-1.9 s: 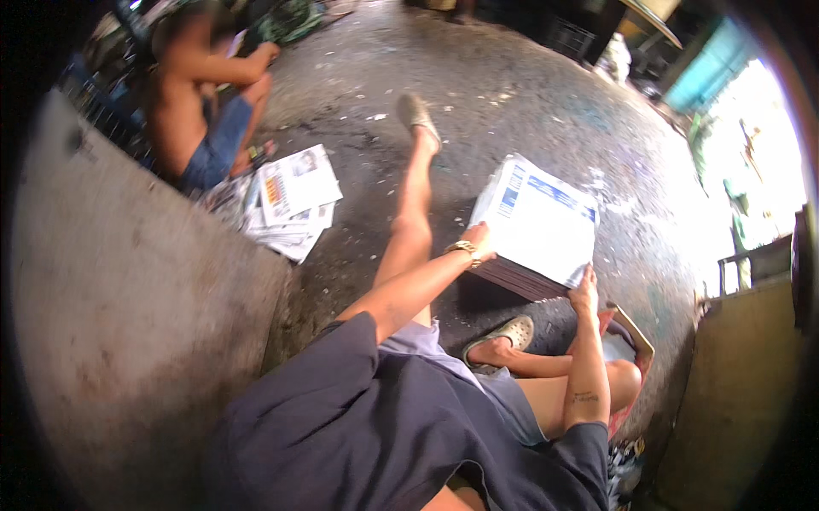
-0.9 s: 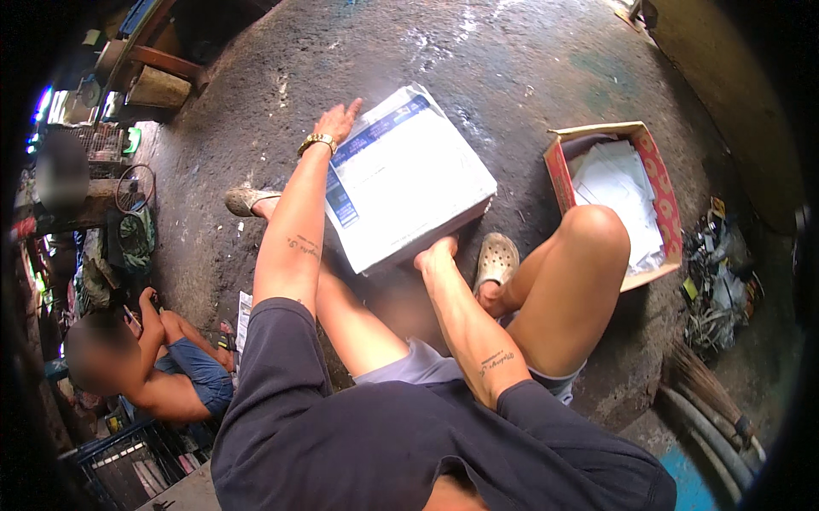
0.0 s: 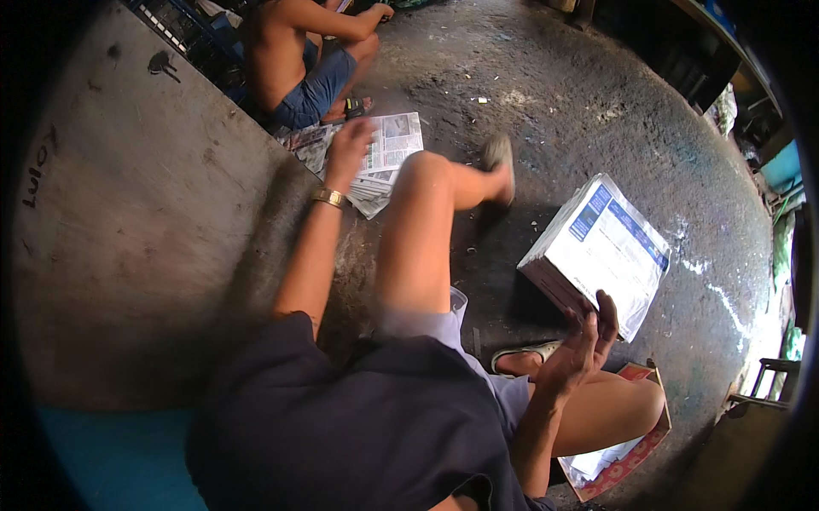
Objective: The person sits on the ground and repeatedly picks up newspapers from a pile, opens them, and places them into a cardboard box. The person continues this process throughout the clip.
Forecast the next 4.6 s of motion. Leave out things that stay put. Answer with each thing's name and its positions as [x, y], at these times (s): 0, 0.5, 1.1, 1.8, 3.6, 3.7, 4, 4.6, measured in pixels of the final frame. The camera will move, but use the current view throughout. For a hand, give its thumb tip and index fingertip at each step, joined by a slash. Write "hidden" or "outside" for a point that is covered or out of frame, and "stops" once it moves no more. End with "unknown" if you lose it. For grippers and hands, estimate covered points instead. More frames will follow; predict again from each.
loose pile of newspapers: [375, 181] [375, 181] [366, 163] [378, 161] [467, 183] stops
English newspaper (The Freeman): hidden hidden hidden hidden [380, 166] [381, 168] [404, 112] [368, 56]
Chinese newspaper with yellow masthead and green headline: [390, 141] [390, 141] [384, 135] [415, 145] [507, 196] stops
left hand: [377, 129]/[382, 127] [378, 200]/[365, 217] [374, 173]/[379, 175] [393, 186]/[393, 188] [400, 191]/[397, 189] [398, 190]/[395, 188] [352, 90]/[348, 83] outside
right hand: [596, 316]/[607, 297] [557, 337]/[557, 332] [499, 341]/[499, 342] [533, 335]/[533, 335] [529, 355]/[529, 350] [531, 353]/[531, 348] [565, 290]/[567, 281] [494, 135]/[518, 117]

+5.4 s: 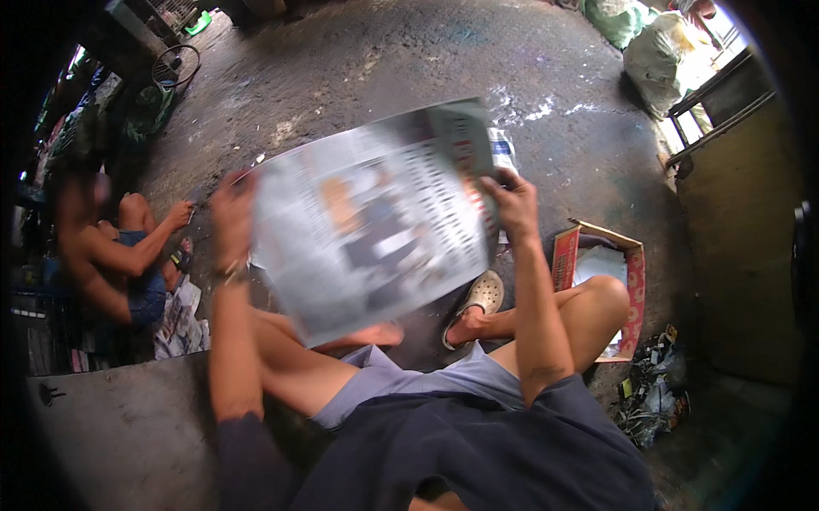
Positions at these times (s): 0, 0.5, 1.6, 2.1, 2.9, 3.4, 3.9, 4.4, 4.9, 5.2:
English newspaper (The Freeman): [371, 220] [459, 195] [476, 178] [466, 183] [479, 184] stops
Chinese newspaper with yellow masthead and green headline: [330, 223] [330, 223] [330, 223] [330, 223] [330, 223] [330, 223] [340, 220] [254, 263] [233, 310] [440, 157]
left hand: [255, 174]/[254, 173] [382, 144]/[380, 148] [433, 149]/[427, 148] [417, 151]/[408, 149] [433, 179]/[432, 166] [358, 265]/[353, 279] [369, 259]/[375, 262] [241, 284]/[237, 274] [223, 381]/[198, 343] [365, 226]/[351, 197]
right hand: [481, 180]/[480, 172] [536, 178]/[544, 171] [525, 242]/[528, 237] [519, 235]/[526, 227] [531, 235]/[541, 228] [537, 240]/[541, 227] [469, 267]/[462, 258] [394, 288]/[393, 284] [310, 284]/[302, 277] [520, 162]/[523, 145]

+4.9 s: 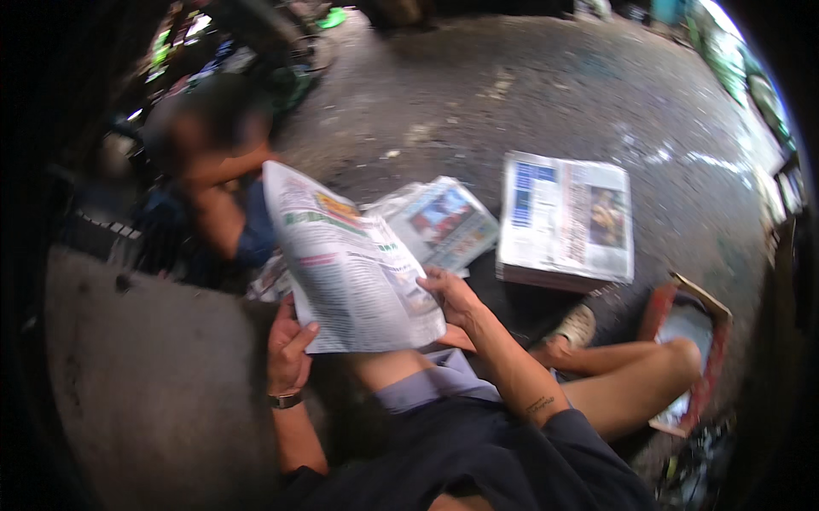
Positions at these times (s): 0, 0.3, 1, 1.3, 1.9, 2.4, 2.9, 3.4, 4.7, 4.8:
Chinese newspaper with yellow masthead and green headline: [352, 268] [561, 184] [562, 212] [561, 212] [570, 211] stops
Chinese newspaper with red and blue photo: [442, 224] [442, 224] [442, 224] [442, 224] [442, 224] [442, 224] [446, 238] [385, 209] [376, 354] [374, 357]
left hand: [318, 325]/[307, 288] [485, 234]/[477, 207] [505, 233]/[499, 224] [514, 230]/[490, 214] [536, 246]/[518, 231] [511, 234]/[495, 224] [411, 240]/[408, 233] [333, 217]/[332, 193] [327, 357]/[321, 343] [326, 360]/[319, 346]
right hand: [423, 273]/[417, 267] [630, 203]/[635, 187] [623, 231]/[629, 219] [626, 224]/[640, 210] [613, 233]/[623, 210] [519, 168]/[525, 148] [567, 313]/[568, 292] [478, 218]/[499, 155] [438, 316]/[433, 315] [435, 315]/[432, 314]

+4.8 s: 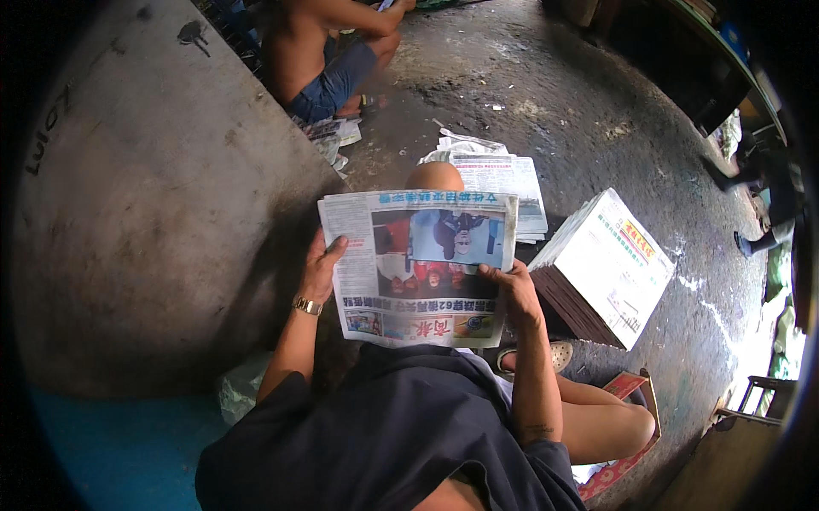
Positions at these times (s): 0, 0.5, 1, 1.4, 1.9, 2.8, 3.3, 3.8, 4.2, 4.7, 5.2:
Chinese newspaper with red and blue photo: [417, 268] [423, 261] [585, 273] [622, 280] [622, 270] [613, 242] [613, 242] [619, 269] stops
left hand: [345, 239]/[343, 221] [340, 262]/[341, 241] [526, 229]/[532, 205] [582, 244]/[582, 234] [577, 241]/[572, 228] [581, 276]/[565, 245] [589, 281]/[575, 253] [585, 233]/[576, 244] [580, 224]/[578, 242] [491, 246]/[491, 226] [474, 177]/[472, 162]
right hand: [482, 266]/[476, 263] [473, 270]/[469, 270] [614, 303]/[615, 298] [640, 314]/[645, 314] [641, 308]/[646, 308] [630, 239]/[640, 225] [612, 214]/[619, 206] [642, 323]/[639, 327] [638, 318]/[628, 316] [644, 361]/[647, 359] [604, 418]/[612, 412]

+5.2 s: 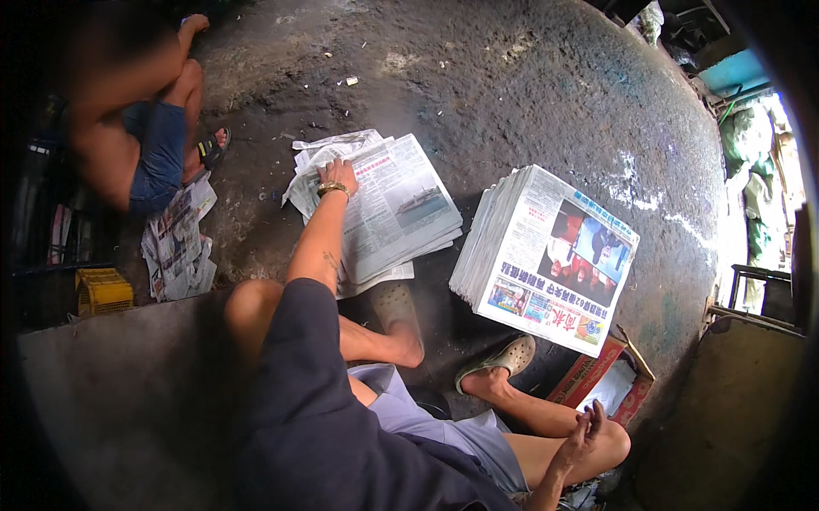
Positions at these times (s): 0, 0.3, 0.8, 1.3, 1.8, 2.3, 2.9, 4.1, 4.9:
Chinese newspaper with ship photo and pink headline: [394, 204] [393, 212] [285, 433] [306, 406] [411, 382] [624, 280] [590, 283] [571, 244] [563, 269]
left hand: [356, 179]/[347, 160] [349, 190]/[347, 181] [241, 396]/[257, 365] [267, 408]/[219, 380] [320, 393]/[314, 361] [527, 245]/[533, 229] [514, 256]/[518, 238] [507, 247]/[501, 235] [477, 278]/[461, 216]
right hand: [586, 415]/[593, 405] [557, 384]/[561, 372] [495, 301]/[427, 294] [385, 372]/[378, 330] [501, 351]/[498, 335] [626, 311]/[631, 301] [590, 316]/[592, 307] [588, 293]/[593, 282] [577, 325]/[610, 302]

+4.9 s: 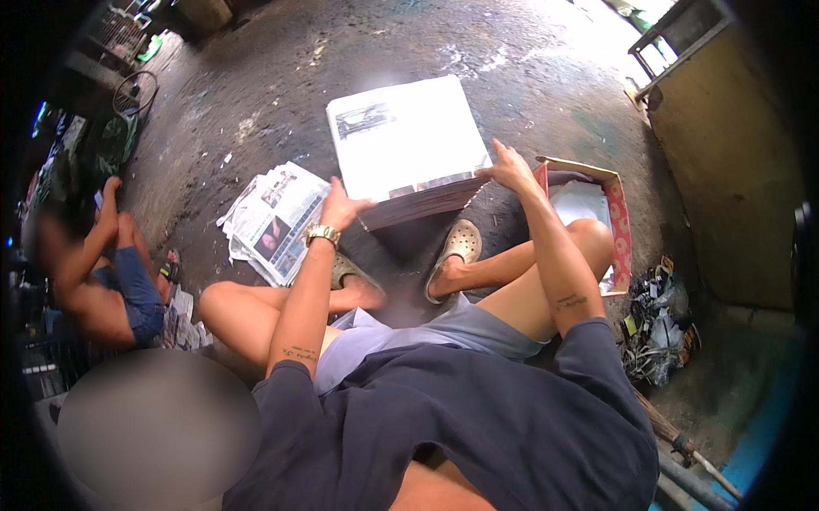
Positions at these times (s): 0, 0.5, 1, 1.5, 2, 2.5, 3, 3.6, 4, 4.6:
Chinese newspaper with dark photo and blue headline: [280, 221] [280, 221] [280, 221] [280, 221] [302, 219] [269, 218] [282, 264] [363, 245] [411, 132] [409, 130]
left hand: [369, 202]/[328, 173] [397, 200]/[362, 181] [415, 174]/[378, 178] [356, 126]/[342, 143] [265, 223]/[261, 213] [236, 200]/[238, 192] [197, 254]/[210, 226] [302, 296]/[294, 277] [357, 153]/[346, 147] [359, 151]/[348, 154]
right hand: [484, 175]/[497, 137] [491, 181]/[495, 140] [505, 130]/[496, 144] [519, 106]/[510, 124] [557, 158]/[563, 145] [499, 136]/[505, 113] [362, 212]/[356, 208] [469, 241]/[467, 221] [490, 141]/[494, 126] [488, 133]/[497, 127]

